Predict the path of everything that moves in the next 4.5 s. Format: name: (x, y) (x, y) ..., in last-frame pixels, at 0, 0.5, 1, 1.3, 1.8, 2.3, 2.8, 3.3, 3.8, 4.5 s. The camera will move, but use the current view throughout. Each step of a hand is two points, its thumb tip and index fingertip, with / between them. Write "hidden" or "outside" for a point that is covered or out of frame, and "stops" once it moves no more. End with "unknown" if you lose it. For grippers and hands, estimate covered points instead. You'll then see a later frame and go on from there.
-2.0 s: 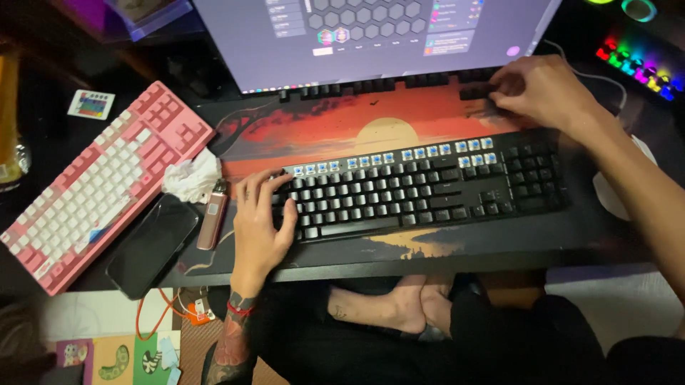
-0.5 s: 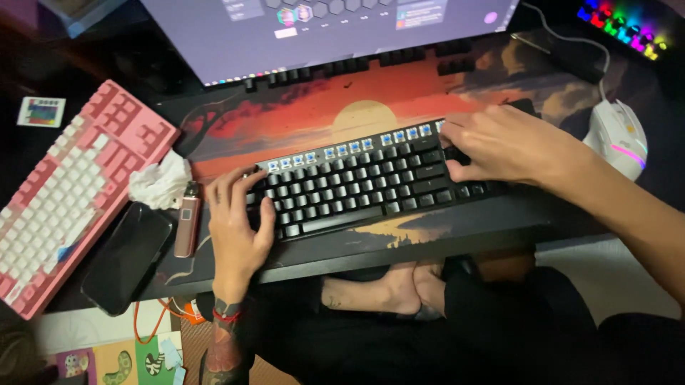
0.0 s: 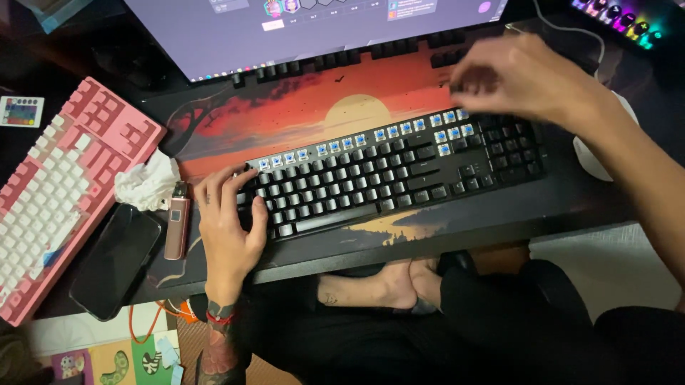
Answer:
black keycap: (456, 88) (443, 74) stops
black keycap: (459, 145) (459, 145) (459, 145) (459, 145) (459, 145) (460, 145) (456, 107) (453, 73) stops
right hand: (466, 96)/(459, 80) (452, 84)/(448, 57) (452, 81)/(448, 65) (453, 81)/(444, 62) (452, 81)/(446, 62) (478, 154)/(478, 135) (466, 148)/(481, 125) (471, 83)/(475, 60) (464, 80)/(465, 54) (456, 80)/(466, 58)

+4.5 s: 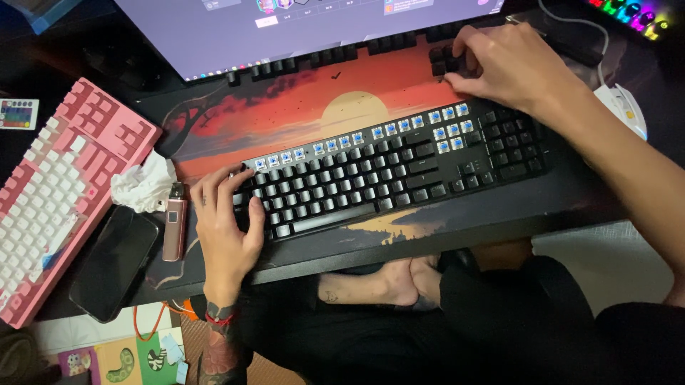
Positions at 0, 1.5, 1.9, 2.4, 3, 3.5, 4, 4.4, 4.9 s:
black keycap: (472, 138) (472, 138) (473, 139) (474, 103) (476, 61) stops
left hand: (257, 202)/(251, 172) (258, 202)/(251, 173) (258, 202)/(252, 173) (260, 203)/(254, 174) (295, 189)/(287, 164) (431, 113)/(417, 93) (444, 104)/(435, 74) stops
right hand: (456, 75)/(465, 52) (451, 75)/(466, 52) (493, 152)/(489, 130) (482, 143)/(493, 122) (484, 71)/(486, 50) (483, 73)/(485, 43) (480, 70)/(479, 41) (478, 71)/(478, 41) (478, 71)/(478, 34)

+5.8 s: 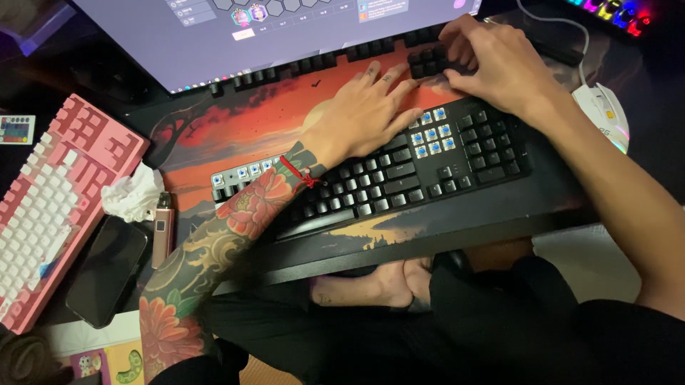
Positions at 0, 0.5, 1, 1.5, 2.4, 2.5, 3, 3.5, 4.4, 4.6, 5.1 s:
black mechanical keyboard: (366, 169) (366, 169) (366, 169) (366, 169) (374, 161) (374, 163) (367, 171) (374, 170) (346, 188) stops
black-handled screwdriver: (551, 50) (551, 50) (551, 50) (551, 50) (602, 53) (607, 54) (635, 55) (522, 48) (529, 67) stops
black arrow keycap: (435, 190) (435, 190) (435, 190) (435, 190) (435, 190) (435, 190) (435, 190) (435, 190) (435, 190) (413, 206) (415, 212)
left hand: (417, 110)/(409, 81) (417, 109)/(412, 76) (418, 110)/(410, 77) (417, 109)/(410, 78) (383, 214)/(377, 116) (383, 216)/(376, 118) (371, 222)/(361, 130) (353, 227)/(326, 142) (366, 258)/(368, 217) (361, 255)/(362, 216) (353, 237)/(345, 156)
right hand: (452, 76)/(448, 41) (446, 77)/(447, 40) (444, 76)/(447, 39) (446, 76)/(446, 41) (588, 16)/(625, 23) (634, 22)/outside (633, 62)/(640, 38) (531, 56)/(535, 37) (424, 219)/(426, 202) stops

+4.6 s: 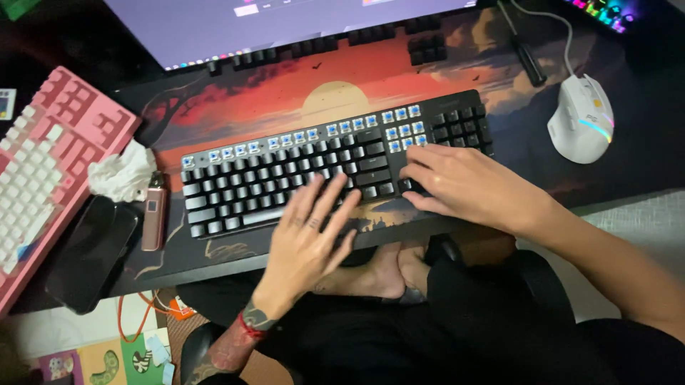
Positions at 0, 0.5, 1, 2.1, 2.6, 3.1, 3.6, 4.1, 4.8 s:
black mechanical keyboard: (336, 165) (341, 165) (335, 180) (337, 187) stops
black arrow keycap: (405, 185) (406, 190) (421, 158) (422, 86) stops
black arrow keycap: (439, 152) (439, 152) (439, 152) (439, 152) (417, 183) (415, 185) (455, 89) (446, 75) (431, 71)
left hand: (354, 230)/(356, 190) (346, 213)/(341, 132) (343, 227)/(329, 145) (346, 226)/(317, 142) (345, 229)/(314, 146) (342, 232)/(312, 148) (344, 233)/(310, 150) (346, 231)/(314, 148) (346, 233)/(316, 150)
right hand: (410, 194)/(415, 179) (411, 196)/(417, 183) (429, 170)/(431, 158) (428, 170)/(420, 159) (424, 192)/(422, 178) (427, 198)/(426, 185) (463, 108)/(447, 80) (452, 88)/(442, 69) (443, 84)/(438, 62)

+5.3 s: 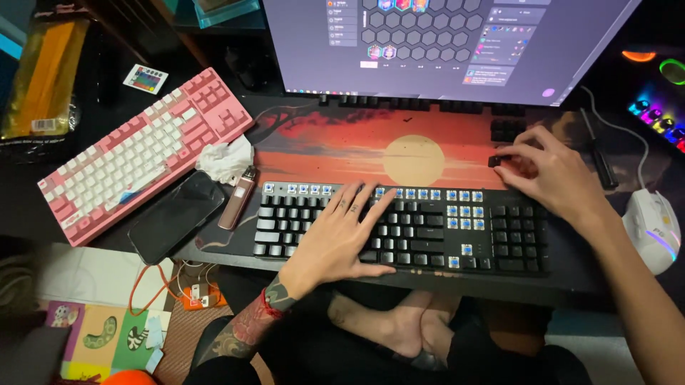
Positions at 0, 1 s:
left hand: (393, 269)/(390, 187) (397, 271)/(403, 205)
right hand: (503, 171)/(502, 156) (635, 220)/(669, 194)

